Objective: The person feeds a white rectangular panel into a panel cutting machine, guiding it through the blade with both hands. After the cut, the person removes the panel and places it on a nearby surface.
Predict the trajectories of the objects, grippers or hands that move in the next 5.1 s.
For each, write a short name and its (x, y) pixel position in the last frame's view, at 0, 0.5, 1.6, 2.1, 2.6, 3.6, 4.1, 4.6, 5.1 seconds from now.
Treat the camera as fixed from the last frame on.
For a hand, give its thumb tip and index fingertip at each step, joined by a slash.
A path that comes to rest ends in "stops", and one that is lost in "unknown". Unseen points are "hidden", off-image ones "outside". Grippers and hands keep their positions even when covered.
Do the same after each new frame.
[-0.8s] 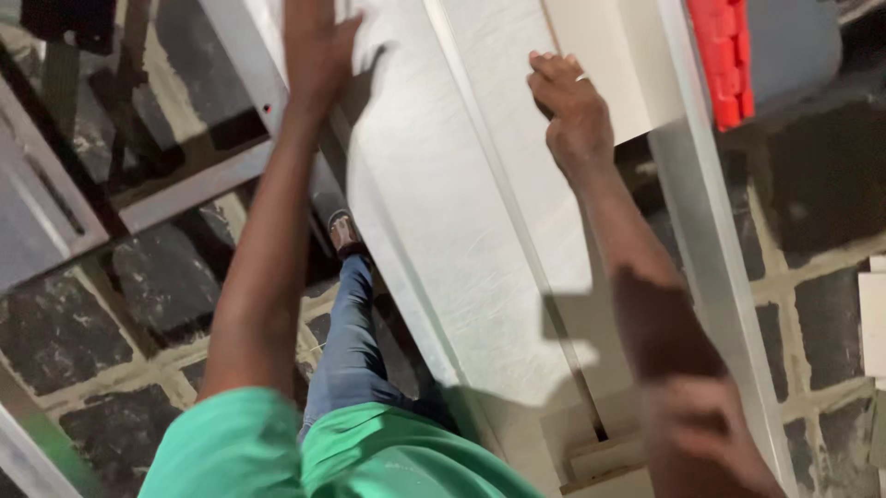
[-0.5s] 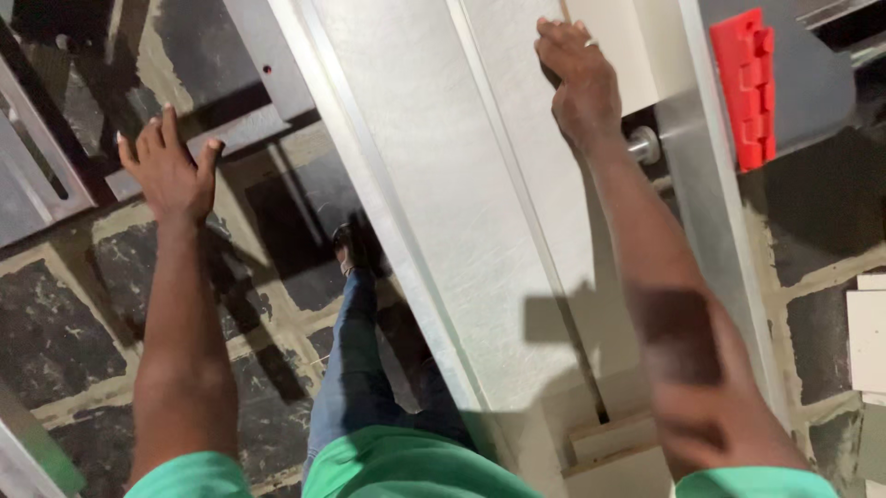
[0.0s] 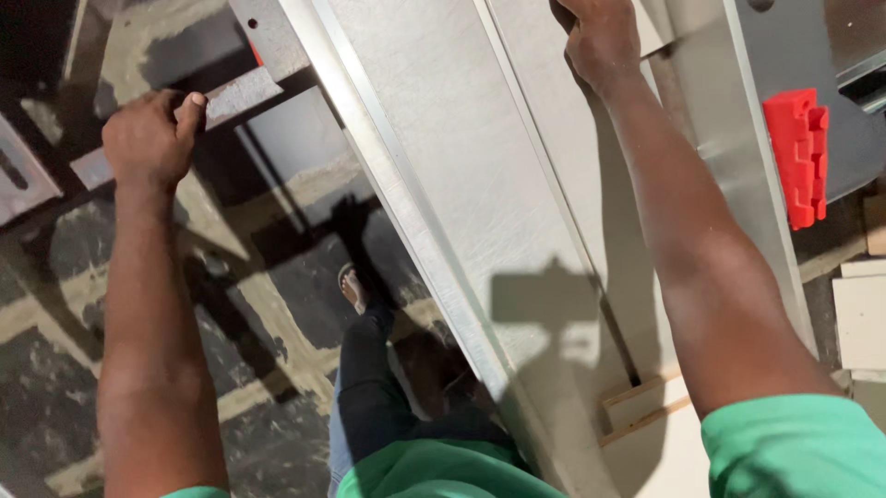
white rectangular panel: (649, 19) hidden outside outside hidden hidden hidden hidden hidden
white rectangular panel: (658, 459) (658, 459) (658, 459) (658, 459) (658, 459) (658, 307) (648, 304) (657, 324) (565, 234)
metal sliding saw table with frame: (478, 166) (461, 106) outside outside outside (427, 83) (430, 85) (459, 116) (368, 86)
left hand: (199, 101)/(181, 111) (209, 78)/(198, 87) outside/(164, 5) outside outside (80, 55)/(48, 57) (119, 100)/(12, 27) (118, 131)/(23, 83) (128, 163)/(49, 136)
right hand: (587, 17)/(561, 7) outside outside outside outside (596, 190)/(608, 188) (588, 173)/(600, 168) (599, 164)/(607, 169) (604, 260)/(629, 276)

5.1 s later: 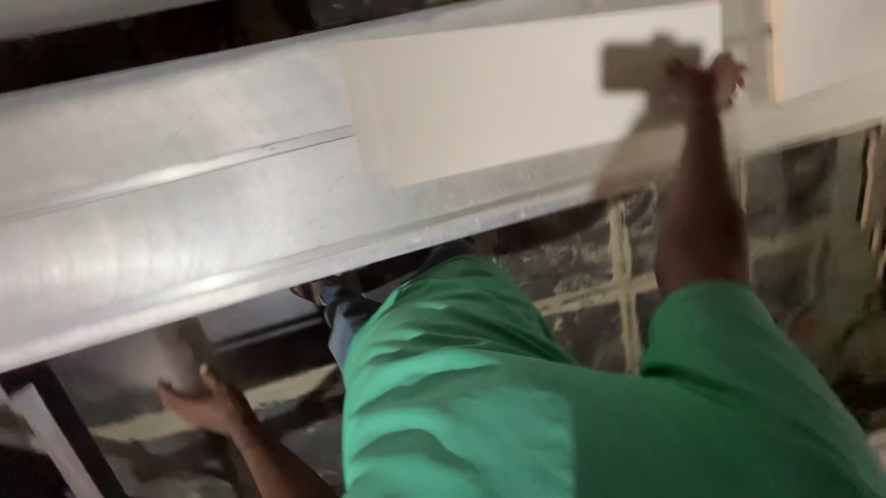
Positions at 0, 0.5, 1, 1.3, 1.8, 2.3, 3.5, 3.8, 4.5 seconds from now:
white rectangular panel: (540, 97) (522, 193) (311, 31) outside outside outside outside outside outside
metal sliding saw table with frame: (235, 187) (235, 187) (235, 187) (235, 187) (235, 187) outside outside outside outside
left hand: (200, 356)/(152, 379) (163, 239)/(97, 217) (319, 88)/(270, 54) (340, 51)/(275, 24) (350, 9)/outside outside outside outside outside
right hand: (603, 79)/(643, 66) (595, 196)/(648, 194) (510, 127)/(522, 46) (505, 36)/outside outside outside outside outside outside

